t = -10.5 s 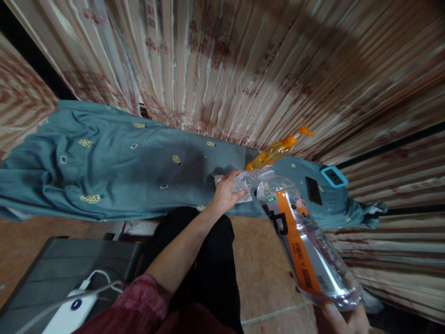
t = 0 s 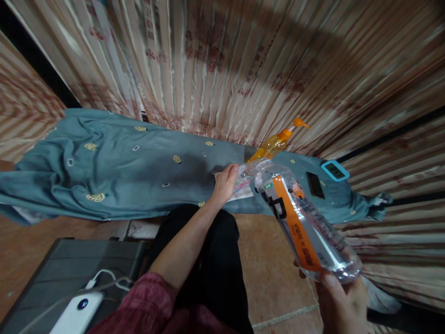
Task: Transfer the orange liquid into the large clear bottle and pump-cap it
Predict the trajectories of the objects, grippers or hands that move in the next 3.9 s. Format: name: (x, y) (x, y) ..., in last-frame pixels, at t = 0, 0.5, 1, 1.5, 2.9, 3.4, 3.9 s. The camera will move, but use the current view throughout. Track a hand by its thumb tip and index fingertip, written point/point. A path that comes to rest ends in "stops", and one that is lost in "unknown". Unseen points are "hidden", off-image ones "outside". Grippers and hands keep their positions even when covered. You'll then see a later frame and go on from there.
right hand: (320, 269)/(330, 242) (324, 266)/(330, 240) (328, 267)/(334, 238) stops

